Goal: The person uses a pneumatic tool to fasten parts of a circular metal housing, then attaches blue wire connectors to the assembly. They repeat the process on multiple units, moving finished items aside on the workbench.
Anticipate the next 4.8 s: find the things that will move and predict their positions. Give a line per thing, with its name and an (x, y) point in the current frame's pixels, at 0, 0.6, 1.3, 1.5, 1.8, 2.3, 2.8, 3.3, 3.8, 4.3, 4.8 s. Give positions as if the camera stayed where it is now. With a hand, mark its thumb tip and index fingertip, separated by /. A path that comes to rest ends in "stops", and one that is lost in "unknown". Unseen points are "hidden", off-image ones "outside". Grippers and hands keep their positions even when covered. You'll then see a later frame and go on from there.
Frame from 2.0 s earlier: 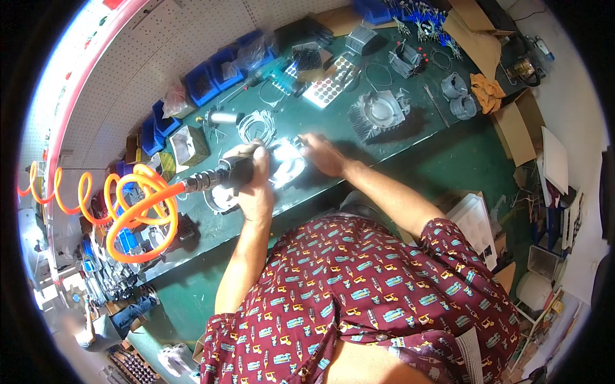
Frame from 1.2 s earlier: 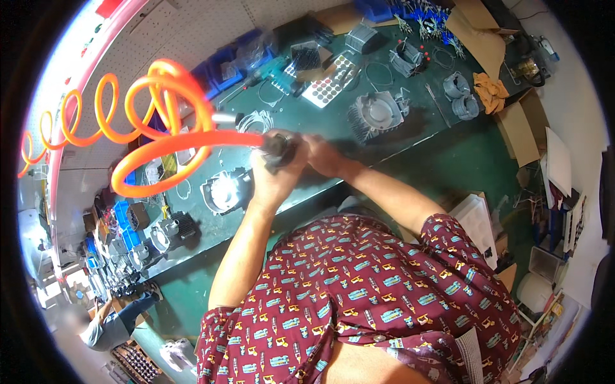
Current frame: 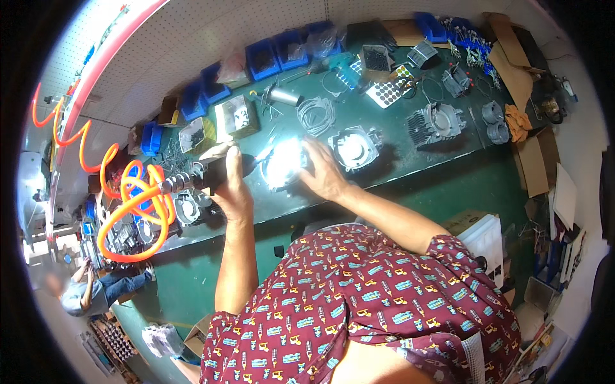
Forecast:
black pneumatic screwdriver with orange coiled hose: (219, 172) (223, 162) (253, 130) (250, 138) (223, 194) (231, 208) (250, 197) (245, 200) (216, 203) (223, 178) (229, 169)
left hand: (233, 151)/(224, 149) (249, 146)/(242, 140) (280, 136)/(272, 133) (275, 136)/(268, 130) (253, 175)/(245, 172) (256, 189)/(247, 187) (280, 185)/(271, 180) (275, 186)/(266, 181) (234, 182)/(224, 179) (249, 167)/(241, 158) (256, 162)/(250, 162)

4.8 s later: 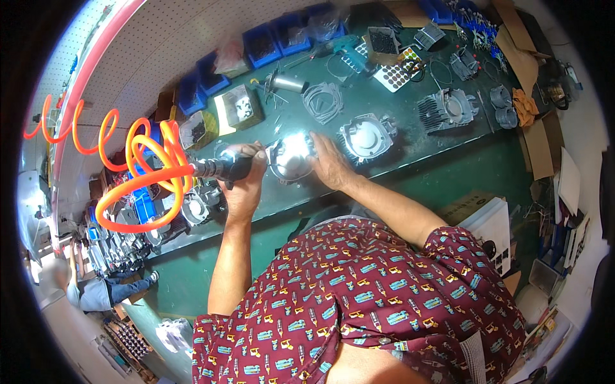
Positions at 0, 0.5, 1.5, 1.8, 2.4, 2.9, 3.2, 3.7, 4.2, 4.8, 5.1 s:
black pneumatic screwdriver with orange coiled hose: (234, 165) (225, 177) (252, 190) (276, 167) (278, 177) (197, 213) (138, 233) (143, 222) (146, 223) (153, 198) (153, 195)
left hand: (262, 155)/(256, 156) (251, 157)/(241, 151) (286, 169)/(271, 166) (303, 157)/(293, 146) (307, 163)/(297, 160) (227, 196)/(212, 187) (147, 214)/(138, 211) (150, 207)/(145, 205) (153, 207)/(148, 205) (166, 192)/(161, 190) (167, 190)/(161, 190)
right hand: (310, 159)/(314, 132) (306, 182)/(315, 133) (306, 181)/(315, 132) (306, 182)/(314, 133) (299, 182)/(309, 137) (310, 183)/(320, 135) (307, 172)/(313, 155) (216, 202)/(217, 174) stops

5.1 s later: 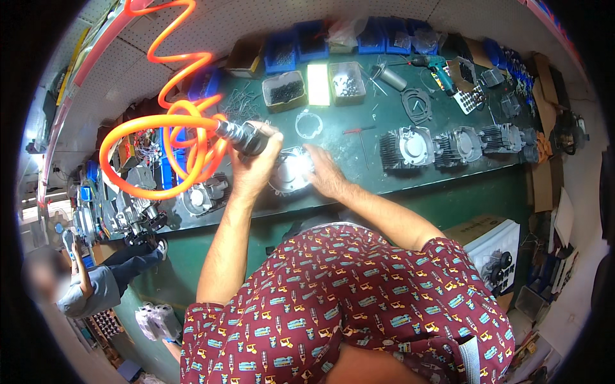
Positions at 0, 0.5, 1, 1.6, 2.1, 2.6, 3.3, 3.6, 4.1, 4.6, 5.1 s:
black pneumatic screwdriver with orange coiled hose: (251, 139) (228, 186) (229, 210) (235, 217) (250, 198) (255, 198) (252, 198) (250, 201) (239, 201) (248, 194) (282, 175)
left hand: (277, 138)/(271, 134) (255, 166)/(244, 158) (254, 193)/(242, 186) (262, 198)/(250, 191) (280, 186)/(268, 182) (285, 190)/(276, 182) (283, 190)/(274, 183) (281, 190)/(271, 187) (268, 184)/(256, 176) (278, 179)/(267, 172) (307, 175)/(298, 170)

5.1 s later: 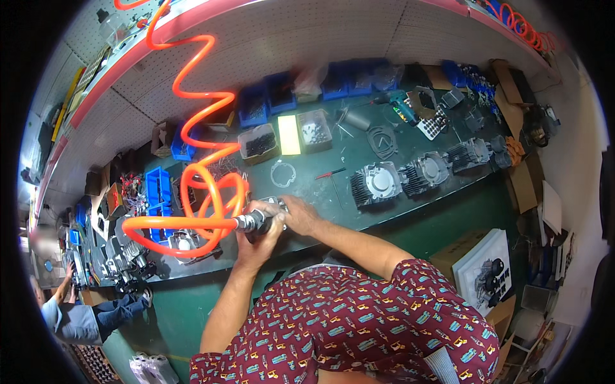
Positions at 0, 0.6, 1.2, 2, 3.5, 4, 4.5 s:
black pneumatic screwdriver with orange coiled hose: (259, 220) (211, 245) (212, 248) (209, 229) (210, 268) (195, 280) (195, 278)
finned silver metal housing: (276, 210) (266, 217) (267, 217) (266, 219) (265, 219) stops
left hand: (282, 219)/(274, 215) (233, 228)/(221, 222) (235, 231)/(225, 226) (234, 215)/(225, 214) (234, 247)/(221, 243) (209, 261)/(199, 255) (210, 260)/(200, 254)
right hand: (280, 211)/(282, 198) (282, 210)/(284, 196) (283, 210)/(284, 197) (283, 212)/(284, 199) (280, 210)/(283, 184) (265, 234)/(264, 231) (267, 236)/(265, 233)

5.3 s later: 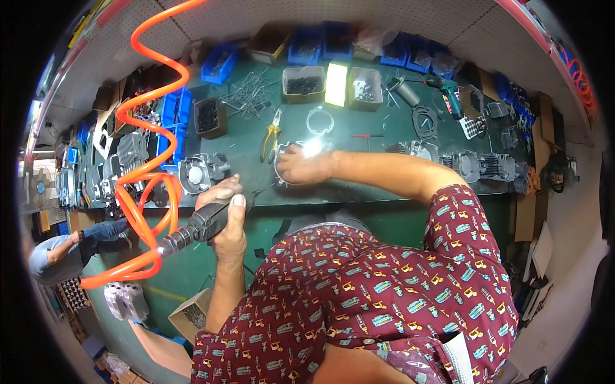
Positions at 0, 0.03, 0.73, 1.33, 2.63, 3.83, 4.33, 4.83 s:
black pneumatic screwdriver with orange coiled hose: (209, 221) (208, 221) (232, 190) (312, 194) (197, 253) (218, 231) (238, 219) (235, 209)
left hand: (240, 199)/(226, 193) (239, 198)/(226, 193) (262, 170)/(251, 160) (336, 171)/(315, 163) (192, 241)/(183, 232) (235, 206)/(222, 201) (265, 192)/(251, 188) (264, 187)/(250, 178)
right hand: (298, 180)/(293, 177) (297, 179)/(292, 175) (447, 100)/(446, 97) (435, 118)/(432, 118) (309, 170)/(304, 163) (295, 178)/(286, 179) (295, 171)/(285, 173) (300, 153)/(292, 144)

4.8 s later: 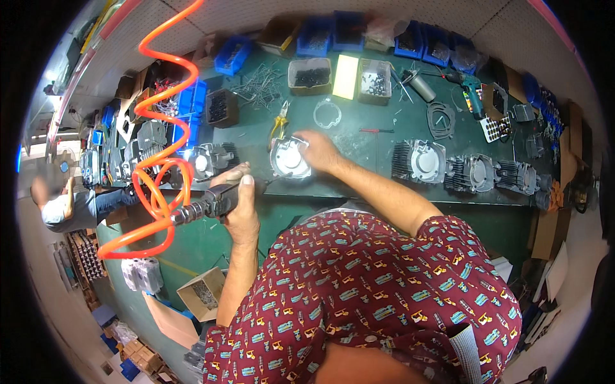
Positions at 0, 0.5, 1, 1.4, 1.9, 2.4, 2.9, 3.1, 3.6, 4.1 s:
black pneumatic screwdriver with orange coiled hose: (221, 200) (227, 204) (234, 204) (240, 204) (155, 218) (149, 176) (157, 176) (157, 148) (160, 152) (145, 199)
left hand: (249, 180)/(236, 172) (258, 182)/(247, 180) (264, 181)/(251, 182) (270, 180)/(259, 180) (173, 190)/(161, 186) (160, 160)/(154, 156) (174, 159)/(165, 153) (177, 143)/(170, 136) (180, 144)/(171, 141) (161, 183)/(154, 178)
right hand: (302, 145)/(296, 136) (299, 147)/(291, 139) (298, 148)/(290, 140) (299, 148)/(291, 139) (293, 143)/(294, 125) (224, 163)/(229, 136) (223, 165)/(226, 141) stops

